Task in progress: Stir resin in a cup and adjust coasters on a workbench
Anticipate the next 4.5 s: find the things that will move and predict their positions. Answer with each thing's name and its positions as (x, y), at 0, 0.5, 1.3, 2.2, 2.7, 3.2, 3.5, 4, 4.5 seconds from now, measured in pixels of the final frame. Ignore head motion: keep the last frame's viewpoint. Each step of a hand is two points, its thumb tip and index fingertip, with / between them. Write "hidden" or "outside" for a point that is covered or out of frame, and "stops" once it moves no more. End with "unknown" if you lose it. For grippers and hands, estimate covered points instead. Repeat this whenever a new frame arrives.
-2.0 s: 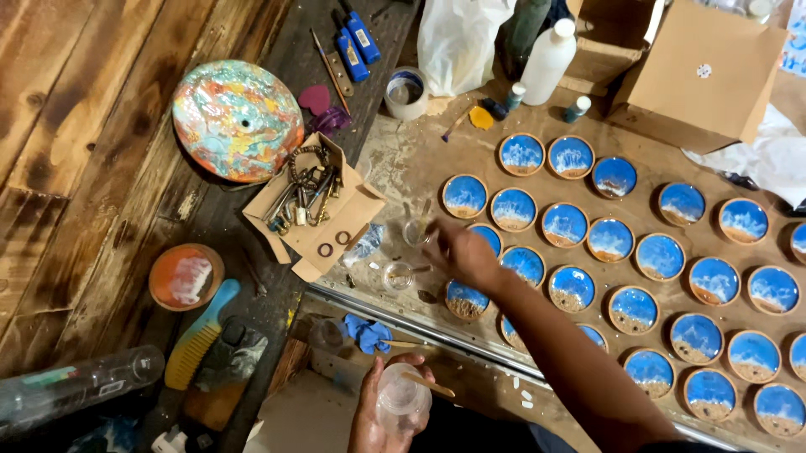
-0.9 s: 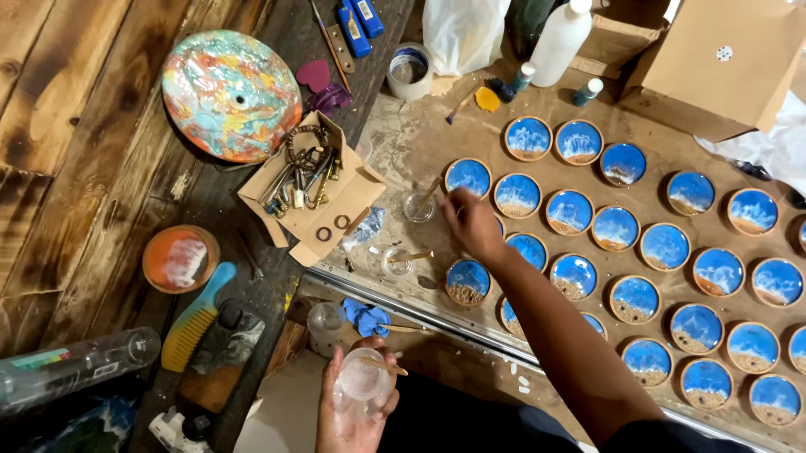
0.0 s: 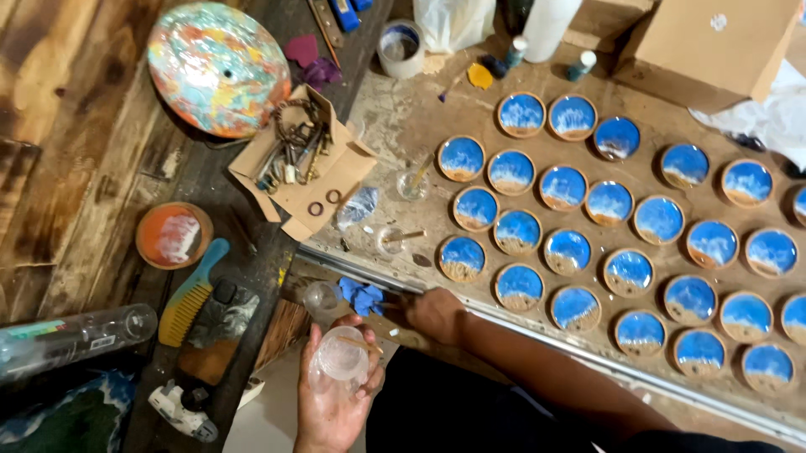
clear plastic resin mixing cup: (340, 359) (371, 349) (455, 320) (453, 317) (453, 317) (450, 316) (449, 316) (350, 334) (349, 359)
flat wooden stirring stick: (359, 342) (393, 337) (479, 312) (477, 310) (476, 311) (474, 310) (474, 310) (368, 319) (368, 351)
thin wooden stick: (392, 306) (405, 318) (585, 248) (575, 246) (582, 246) (575, 246) (576, 249) (429, 302) (380, 304)
left hand: (316, 327)/(359, 323) (354, 314)/(397, 317) (443, 278)/(482, 292) (440, 278)/(480, 291) (441, 278)/(480, 291) (437, 278)/(477, 289) (437, 278)/(477, 290) (331, 295)/(376, 294) (332, 323)/(375, 325)
right hand: (413, 318)/(410, 307) (421, 327)/(420, 310) (582, 256)/(579, 259) (576, 255)/(574, 259) (583, 254)/(579, 258) (578, 254)/(576, 260) (580, 258)/(576, 263) (464, 320)/(444, 307) (393, 316)/(385, 302)

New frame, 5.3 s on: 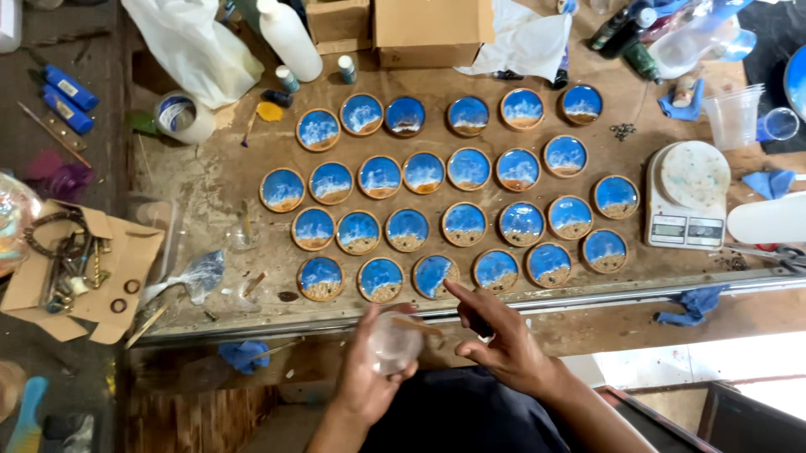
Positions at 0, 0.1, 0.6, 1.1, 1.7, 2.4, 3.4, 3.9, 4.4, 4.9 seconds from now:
clear plastic resin mixing cup: (393, 344) (434, 335) (513, 314) (463, 339) (372, 359) (372, 354) (545, 294) (550, 296) (539, 309) (466, 327)
flat wooden stirring stick: (418, 327) (457, 318) (545, 305) (470, 320) (382, 342) (381, 337) (599, 274) (611, 288) (588, 298) (491, 314)
left hand: (374, 306)/(415, 312) (415, 299)/(452, 311) (495, 280)/(532, 288) (437, 308)/(475, 304) (347, 330)/(391, 327) (345, 324)/(387, 320) (523, 258)/(560, 267) (524, 262)/(562, 267) (512, 277)/(551, 282) (433, 291)/(470, 288)
right hand: (458, 347)/(448, 282) (476, 335)/(467, 280) (557, 327)/(541, 306) (425, 258)/(418, 214) (419, 249)/(402, 197) (418, 249)/(400, 200) (611, 282)/(597, 272) (630, 298)/(610, 291) (601, 309)/(582, 302) (515, 334)/(498, 326)

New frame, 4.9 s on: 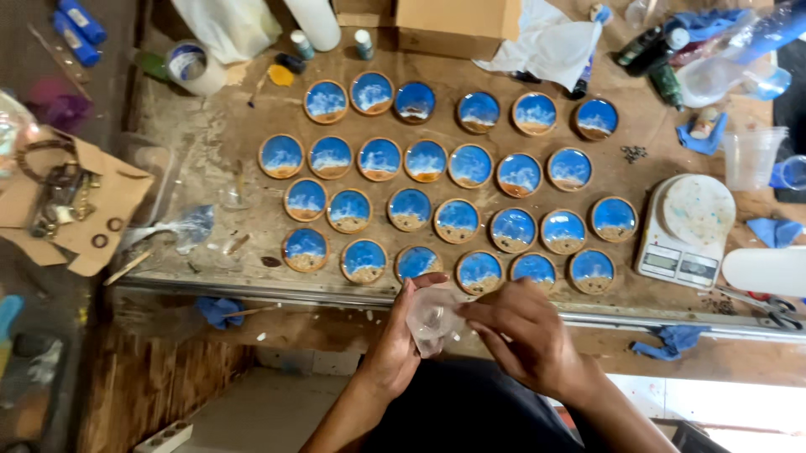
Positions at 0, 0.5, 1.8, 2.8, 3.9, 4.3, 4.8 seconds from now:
clear plastic resin mixing cup: (435, 318) (353, 319) (293, 302) (299, 306) (309, 308) (331, 310) (371, 313)
flat wooden stirring stick: (455, 308) (352, 330) (283, 299) (297, 303) (306, 332) (346, 312) (397, 316)
left hand: (408, 278)/(446, 281) (318, 275)/(370, 294) (264, 261)/(312, 275) (274, 266)/(318, 280) (286, 266)/(326, 280) (308, 267)/(351, 282) (343, 272)/(385, 285)
right hand: (474, 332)/(459, 321) (361, 340)/(352, 330) (289, 327)/(285, 321) (302, 329)/(298, 319) (319, 332)/(316, 330) (351, 331)/(347, 322) (402, 326)/(394, 314)

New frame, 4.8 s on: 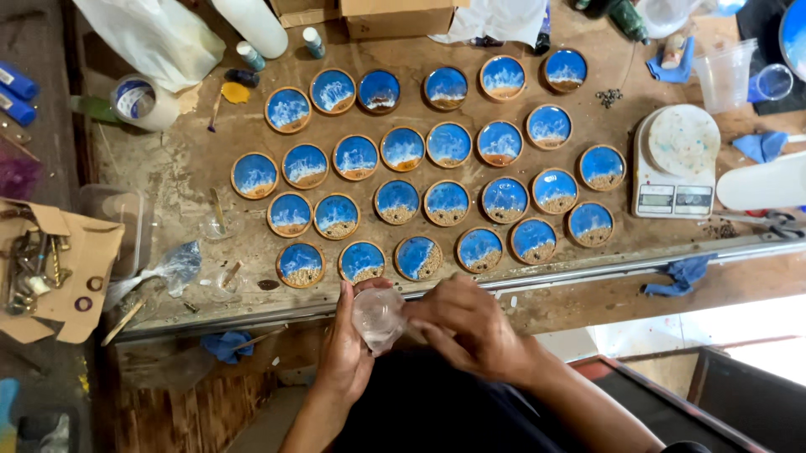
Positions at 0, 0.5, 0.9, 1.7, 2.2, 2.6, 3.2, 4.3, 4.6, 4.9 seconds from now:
clear plastic resin mixing cup: (379, 317) (376, 322) (354, 331) (305, 344) (303, 342) (298, 340) (297, 337) (289, 342) (282, 342) (277, 344)
flat wooden stirring stick: (404, 317) (377, 346) (354, 331) (301, 375) (293, 376) (295, 372) (290, 359) (284, 357) (274, 372) (264, 355)
left hand: (342, 282)/(387, 285) (336, 291)/(383, 291) (315, 301)/(361, 298) (259, 317)/(312, 308) (256, 314)/(309, 306) (252, 313)/(305, 304) (254, 310)/(303, 302) (247, 311)/(295, 309) (243, 312)/(291, 308) (240, 312)/(288, 311)
right hand: (412, 326)/(401, 316) (396, 347)/(384, 340) (367, 349)/(357, 343) (323, 375)/(314, 364) (312, 377)/(302, 360) (314, 373)/(303, 361) (310, 372)/(295, 359) (297, 367)/(286, 357) (289, 367)/(285, 362) (277, 365)/(266, 348)

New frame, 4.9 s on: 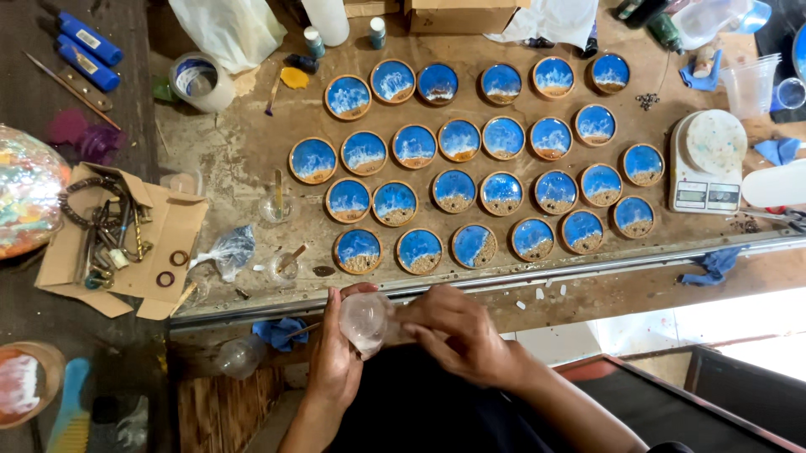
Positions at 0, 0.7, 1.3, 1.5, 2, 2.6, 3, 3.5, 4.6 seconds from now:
clear plastic resin mixing cup: (366, 321) (380, 325) (398, 317) (396, 316) (402, 313) (402, 307) (397, 302) (398, 292) (396, 294)
flat wooden stirring stick: (392, 322) (410, 333) (426, 294) (430, 313) (431, 303) (429, 293) (425, 292) (432, 287) (425, 304)
left hand: (332, 288)/(374, 290) (347, 291)/(387, 292) (360, 288)/(399, 286) (358, 287)/(399, 285) (363, 285)/(405, 280) (361, 283)/(404, 276) (365, 278)/(394, 266) (367, 272)/(397, 264) (360, 273)/(390, 266)
right hand: (407, 332)/(392, 315) (427, 340)/(409, 333) (447, 318)/(436, 312) (443, 321)/(427, 315) (449, 317)/(430, 310) (449, 311)/(439, 310) (444, 305)/(431, 294) (448, 301)/(435, 292) (443, 307)/(430, 302)

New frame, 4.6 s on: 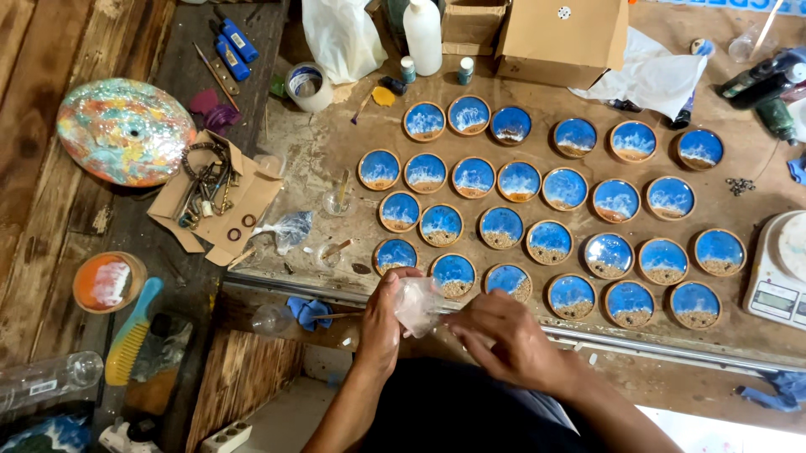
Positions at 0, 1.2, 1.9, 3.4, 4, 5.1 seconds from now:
clear plastic resin mixing cup: (418, 305) (422, 315) (428, 318) (423, 303) (432, 292) (445, 275)
flat wooden stirring stick: (440, 317) (441, 314) (441, 302) (454, 317) (468, 300) (483, 286)
left hand: (391, 275)/(420, 278) (398, 282)/(426, 286) (402, 288)/(430, 291) (395, 278)/(426, 278) (405, 266)/(434, 268) (424, 249)/(452, 250)
right hand: (455, 324)/(445, 317) (452, 318)/(442, 310) (451, 310)/(441, 296) (462, 324)/(449, 312) (475, 312)/(462, 297) (492, 300)/(484, 288)

